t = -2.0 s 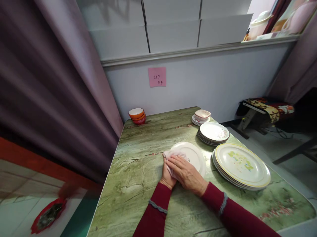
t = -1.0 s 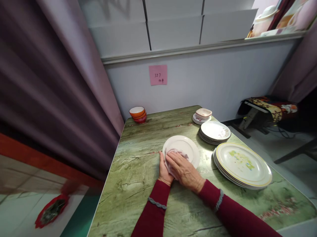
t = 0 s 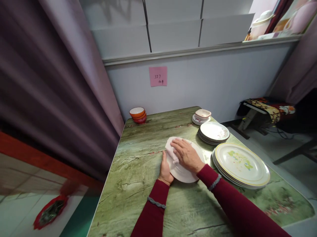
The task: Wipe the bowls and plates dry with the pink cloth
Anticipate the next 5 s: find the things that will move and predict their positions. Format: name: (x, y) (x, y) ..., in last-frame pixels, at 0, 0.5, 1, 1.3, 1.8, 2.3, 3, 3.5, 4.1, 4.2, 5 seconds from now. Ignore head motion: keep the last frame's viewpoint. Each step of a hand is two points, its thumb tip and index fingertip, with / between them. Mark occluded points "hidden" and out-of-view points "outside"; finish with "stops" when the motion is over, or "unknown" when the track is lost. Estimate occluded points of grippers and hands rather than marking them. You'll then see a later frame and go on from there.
small white plate with yellow rim: (185, 161) (176, 153) (184, 158) (185, 160) (169, 148) (180, 148) (180, 159) (178, 147) (190, 175) (188, 171) (181, 147)
pink cloth: (173, 148) (184, 158) (175, 162) (180, 150) (181, 158) (195, 149) (189, 145) (188, 155) (194, 154) stops
left hand: (166, 151)/(175, 146) (157, 151)/(166, 144) (166, 151)/(179, 149) (165, 150)/(177, 146) (162, 151)/(164, 145) (158, 151)/(171, 146) (170, 155)/(171, 152) (171, 152)/(172, 147) (175, 158)/(180, 156) (173, 157)/(177, 154) (174, 153)/(175, 147)
right hand: (175, 151)/(170, 145) (189, 159)/(186, 148) (175, 166)/(167, 156) (184, 146)/(182, 140) (183, 154)/(179, 154) (195, 148)/(192, 147) (191, 145)/(189, 147) (190, 153)/(186, 152) (197, 154)/(194, 156) (195, 151)/(192, 154) (194, 151)/(191, 152)

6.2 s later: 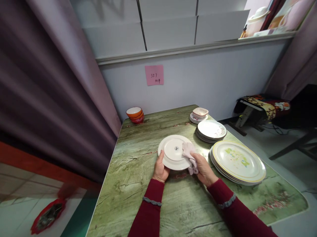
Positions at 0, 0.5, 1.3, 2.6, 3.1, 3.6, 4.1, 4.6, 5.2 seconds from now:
small white plate with yellow rim: (177, 152) (175, 152) (182, 158) (175, 153) (180, 156) (174, 153) (180, 156) (180, 157) (174, 151)
pink cloth: (189, 155) (195, 142) (167, 147) (180, 148) (168, 164) (180, 150) (168, 167) (187, 142) (188, 159)
left hand: (164, 151)/(168, 146) (163, 150)/(168, 145) (163, 150)/(172, 146) (158, 150)/(165, 144) (162, 151)/(172, 147) (156, 151)/(164, 144) (162, 150)/(173, 148) (159, 150)/(170, 145) (155, 150)/(164, 144)
right hand: (189, 152)/(188, 155) (195, 142)/(195, 141) (172, 150)/(167, 143) (185, 151)/(182, 143) (172, 166)/(163, 156) (186, 152)/(183, 143) (170, 166)/(163, 156) (189, 143)/(189, 147) (185, 156)/(181, 155)

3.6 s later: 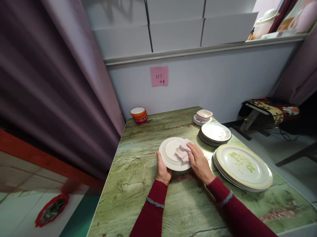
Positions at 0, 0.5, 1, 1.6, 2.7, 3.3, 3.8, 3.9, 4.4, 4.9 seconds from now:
small white plate with yellow rim: (177, 154) (183, 157) (183, 159) (177, 152) (183, 162) (173, 152) (181, 157) (181, 158) (182, 161) (181, 157)
pink cloth: (183, 151) (171, 168) (191, 143) (191, 160) (195, 147) (200, 157) (178, 162) (176, 161) (173, 149) (199, 135)
left hand: (159, 151)/(167, 145) (165, 151)/(176, 149) (162, 150)/(173, 146) (158, 150)/(167, 145) (171, 157)/(171, 154) (156, 149)/(162, 144) (165, 151)/(173, 149) unknown
right hand: (189, 153)/(186, 145) (173, 167)/(166, 156) (193, 144)/(192, 148) (188, 157)/(184, 156) (192, 149)/(188, 148) (204, 155)/(202, 152) (182, 164)/(180, 154) (179, 168)/(176, 158) (176, 150)/(174, 143) (198, 142)/(201, 132)

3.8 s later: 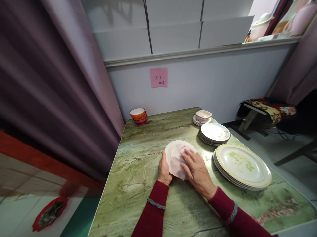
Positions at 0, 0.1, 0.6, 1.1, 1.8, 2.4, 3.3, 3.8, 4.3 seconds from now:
pink cloth: (179, 162) (177, 161) (173, 149) (199, 135) (167, 163) (190, 150) (183, 157) (184, 166) (184, 162)
right hand: (182, 164)/(180, 154) (180, 168)/(177, 158) (176, 150)/(174, 144) (198, 142)/(201, 132) (175, 174)/(170, 162) (191, 153)/(190, 147) (176, 172)/(179, 155) (182, 151)/(184, 147) (202, 138)/(200, 144)

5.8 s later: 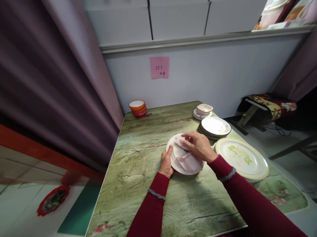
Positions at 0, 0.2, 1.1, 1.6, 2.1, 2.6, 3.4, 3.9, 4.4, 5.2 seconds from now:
small white plate with yellow rim: (185, 154) (185, 155) (186, 153) (187, 156) (180, 149) (187, 155) (174, 141) (176, 151) (184, 140) (177, 147)
pink cloth: (188, 156) (186, 156) (183, 154) (178, 152) (188, 146) (173, 139) (189, 147) (189, 145) (198, 143) (181, 146)
left hand: (173, 146)/(176, 145) (172, 145)/(177, 146) (177, 148)/(177, 146) (166, 145)/(177, 143) (162, 144)/(170, 141) (167, 144)/(175, 142) (159, 146)/(164, 142) (170, 139)/(169, 140) (180, 144)/(178, 142) (159, 145)/(169, 138)

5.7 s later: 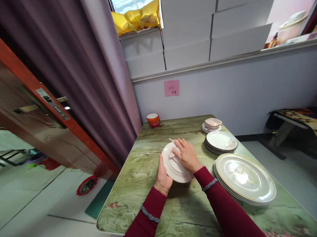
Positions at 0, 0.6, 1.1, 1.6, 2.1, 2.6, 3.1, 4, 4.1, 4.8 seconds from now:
small white plate with yellow rim: (180, 162) (182, 160) (178, 162) (181, 165) (173, 156) (182, 147) (175, 158) stops
pink cloth: (174, 151) (166, 157) (180, 156) (165, 156) (191, 165) (185, 163) (183, 174) (172, 162) (169, 162) (175, 166)
left hand: (162, 153)/(173, 149) (163, 155)/(173, 151) (160, 155)/(171, 149) (164, 158)/(173, 153) (154, 154)/(163, 147) (164, 155)/(168, 154) (164, 154)/(172, 150) (164, 152)/(172, 151) (163, 152)/(172, 152) (161, 151)/(172, 149)
right hand: (174, 151)/(174, 141) (165, 173)/(162, 158) (179, 159)/(180, 147) (166, 163)/(162, 154) (186, 151)/(184, 155) (184, 157)/(183, 156) (180, 173)/(182, 174) (173, 169)/(169, 163) (168, 168)/(165, 161) (180, 168)/(177, 167)

